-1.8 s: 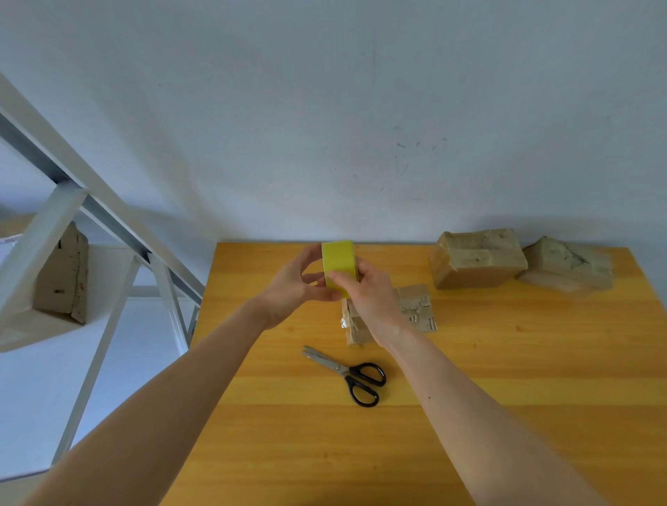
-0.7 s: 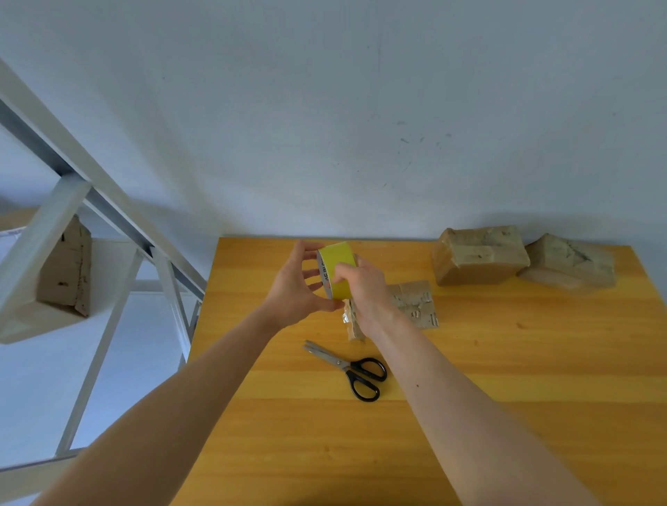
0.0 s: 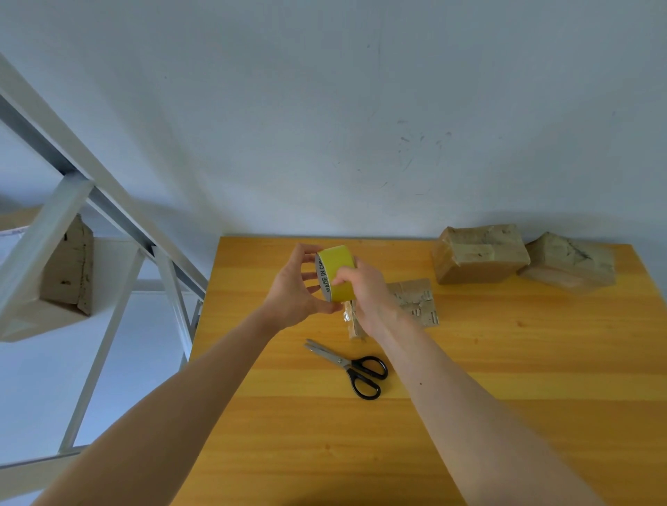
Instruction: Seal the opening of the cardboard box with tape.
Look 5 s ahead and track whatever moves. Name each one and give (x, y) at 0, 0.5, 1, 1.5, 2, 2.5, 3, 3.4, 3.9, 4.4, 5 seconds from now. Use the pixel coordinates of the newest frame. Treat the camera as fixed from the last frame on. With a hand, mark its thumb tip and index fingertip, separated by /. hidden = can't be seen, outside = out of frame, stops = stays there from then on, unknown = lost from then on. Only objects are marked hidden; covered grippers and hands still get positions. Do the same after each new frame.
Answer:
yellow tape roll: (336, 273) (328, 278) (334, 294) (334, 298) (334, 297) (328, 298) (331, 298) (333, 297) (333, 295) (324, 302) (317, 305)
left hand: (343, 307)/(326, 253) (338, 299)/(323, 253) (346, 307)/(330, 265) (347, 313)/(330, 266) (345, 305)/(336, 270) (340, 311)/(335, 271) (333, 303)/(338, 296) (337, 282)/(339, 288) (340, 274)/(355, 277) (327, 277)/(338, 282) (326, 304)/(317, 305)
right hand: (327, 283)/(319, 268) (344, 274)/(341, 243) (352, 268)/(355, 271) (360, 275)/(362, 272) (355, 270)/(361, 269) (355, 275)/(372, 267) (352, 275)/(350, 250) (355, 272)/(362, 270) (362, 282)/(359, 275) (345, 278)/(349, 260) (345, 287)/(348, 276)

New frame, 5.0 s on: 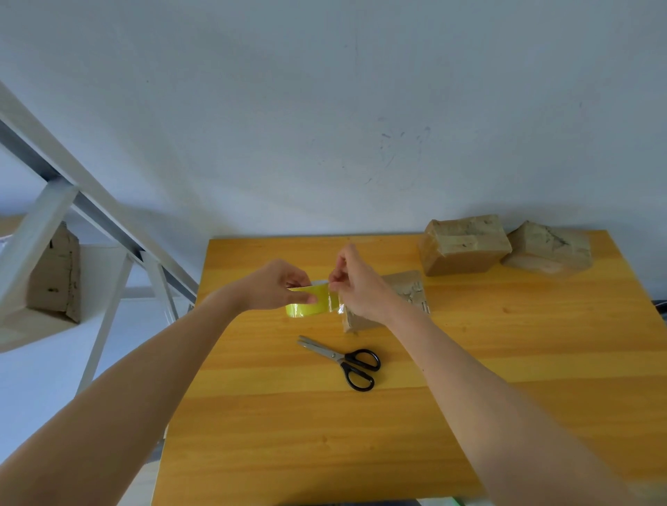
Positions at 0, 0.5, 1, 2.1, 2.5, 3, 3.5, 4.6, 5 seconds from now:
yellow tape roll: (307, 299) (280, 306) (295, 304) (318, 324) (299, 314) (315, 309) (352, 346) (324, 323) (326, 328)
left hand: (316, 298)/(308, 300) (308, 305)/(278, 299) (322, 300)/(296, 302) (333, 318)/(314, 321) (326, 306)/(293, 308) (339, 306)/(303, 300) (359, 333)/(329, 336) (354, 307)/(321, 318) (355, 313)/(326, 322)
right hand: (334, 281)/(337, 270) (315, 274)/(325, 282) (366, 278)/(370, 281) (410, 295)/(423, 303) (408, 283)/(416, 287) (407, 297)/(413, 277) (396, 325)/(419, 305) (411, 292)/(427, 263) (410, 300)/(432, 268)

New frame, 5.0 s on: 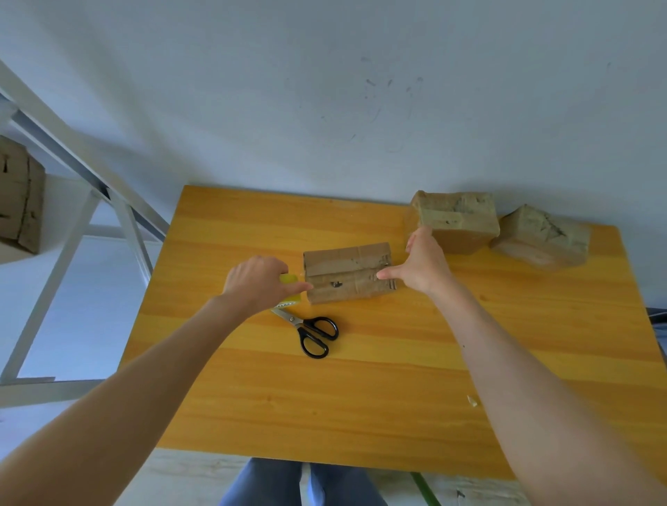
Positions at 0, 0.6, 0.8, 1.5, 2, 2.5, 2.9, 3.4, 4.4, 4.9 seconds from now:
yellow tape roll: (277, 291) (278, 293) (277, 293) (279, 290) (279, 293) (280, 293) (278, 290) (274, 288) (255, 277) (254, 280)
black-handled scissors: (302, 324) (302, 324) (302, 324) (302, 324) (302, 324) (302, 324) (302, 324) (302, 324) (303, 325) (304, 357)
left hand: (311, 279)/(276, 285) (315, 280)/(274, 272) (314, 279)/(271, 272) (316, 281)/(272, 277) (316, 284)/(275, 279) (315, 278)/(282, 282) (289, 278)/(288, 283) (293, 281)/(294, 266) (289, 282)/(291, 272) (288, 283)/(288, 271)
right hand: (373, 274)/(405, 243) (377, 270)/(413, 242) (403, 265)/(422, 248) (434, 285)/(428, 277) (450, 293)/(444, 291) (433, 301)/(432, 316) (321, 309)/(330, 269) (305, 299)/(330, 247) (326, 349)/(320, 317) (283, 383)/(311, 386)

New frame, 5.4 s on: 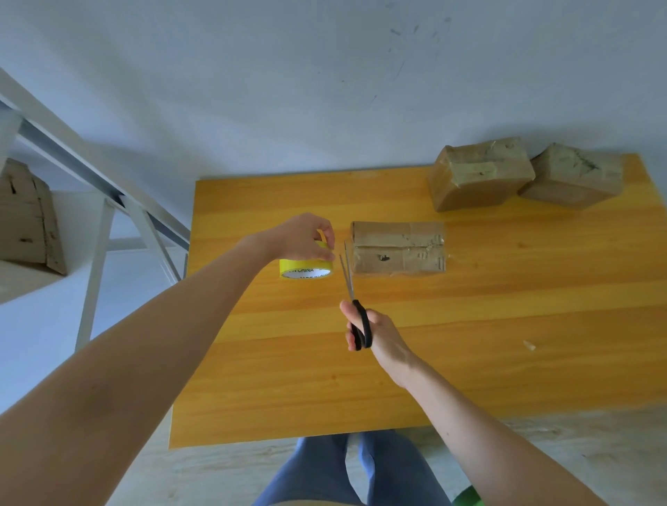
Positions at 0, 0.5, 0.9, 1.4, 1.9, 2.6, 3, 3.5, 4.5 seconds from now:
yellow tape roll: (305, 261) (306, 256) (289, 260) (311, 270) (316, 280) stops
black-handled scissors: (353, 297) (355, 291) (367, 288) (368, 295) (368, 289) (385, 317) (385, 312) stops
small cardboard box: (398, 248) (398, 248) (398, 248) (398, 248) (398, 248) (408, 233) (413, 231) (408, 220) (385, 222)
left hand: (336, 257)/(333, 250) (331, 257)/(332, 247) (311, 261)/(304, 255) (319, 284)/(322, 244) (330, 263)/(331, 236) (377, 239)/(362, 205) (376, 239)/(372, 199) (399, 246)/(362, 202) (372, 241)/(341, 205)
right hand: (339, 301)/(347, 336) (340, 298)/(360, 324) (352, 294)/(369, 318) (351, 304)/(373, 321) (349, 296)/(379, 320) (390, 327)/(408, 309) (404, 336)/(406, 313) (415, 234)/(432, 210) (421, 220)/(405, 234)

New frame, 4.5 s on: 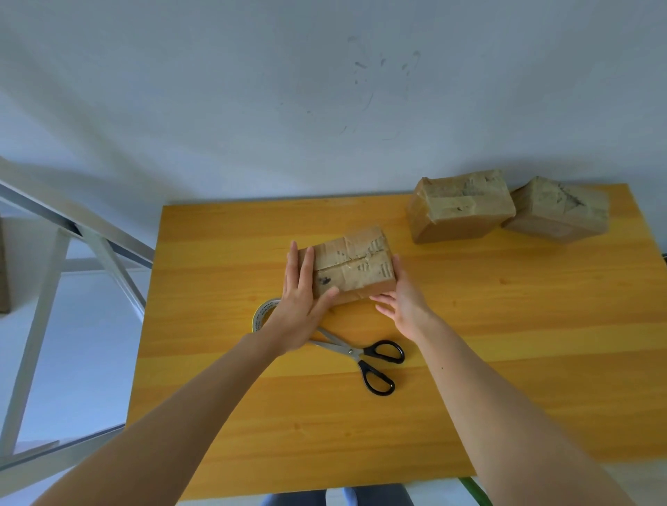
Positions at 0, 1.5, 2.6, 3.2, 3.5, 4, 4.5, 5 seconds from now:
yellow tape roll: (274, 319) (274, 319) (274, 319) (274, 319) (274, 319) (277, 326) (265, 307) (260, 307)
small cardboard box: (348, 267) (363, 273) (361, 272) (363, 279) (365, 281) (360, 283) stops
left hand: (336, 284)/(307, 242) (342, 293)/(338, 262) (344, 285)/(310, 250) (319, 311)/(344, 268) (328, 311)/(330, 268) (286, 346)/(289, 335) (282, 315)/(281, 314) (276, 295)/(260, 302)
right hand: (393, 257)/(380, 268) (367, 300)/(358, 269) (366, 287)/(403, 246) (371, 300)/(367, 264) (369, 313)/(370, 269) (328, 347)/(322, 330) (300, 306)/(299, 295) (297, 283)/(300, 279)

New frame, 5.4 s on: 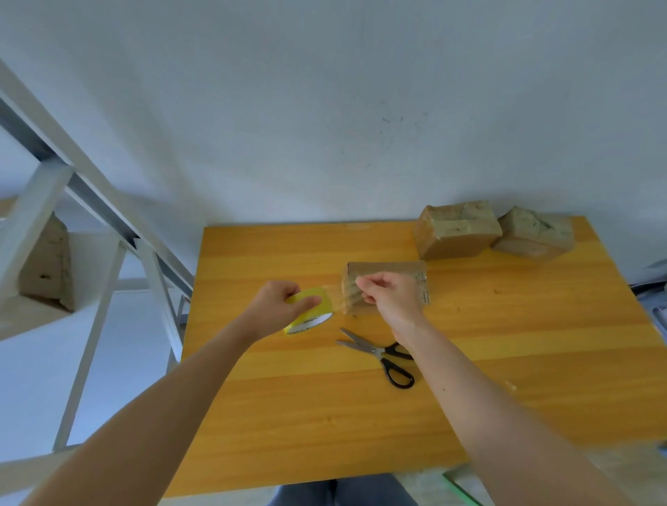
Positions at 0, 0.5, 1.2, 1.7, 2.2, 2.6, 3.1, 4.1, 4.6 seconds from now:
yellow tape roll: (307, 311) (300, 284) (306, 283) (307, 283) (314, 254) (320, 250) (321, 248) (354, 267) (356, 267)
small cardboard box: (385, 286) (385, 286) (385, 286) (386, 283) (358, 264) (358, 264) (380, 274) (405, 280) (400, 284)
left hand: (321, 297)/(288, 303) (325, 278)/(287, 280) (329, 278)/(297, 280) (331, 280)/(298, 279) (289, 262)/(310, 234) (288, 258)/(312, 225) (281, 256)/(324, 232) (321, 266)/(367, 239) (324, 266)/(364, 233)
right hand: (359, 277)/(358, 282) (376, 270)/(376, 277) (373, 272)/(401, 271) (347, 309)/(345, 247) (353, 287)/(361, 232) (355, 285)/(367, 232) (380, 295)/(392, 242) (418, 311)/(428, 258) (382, 298)/(374, 241)

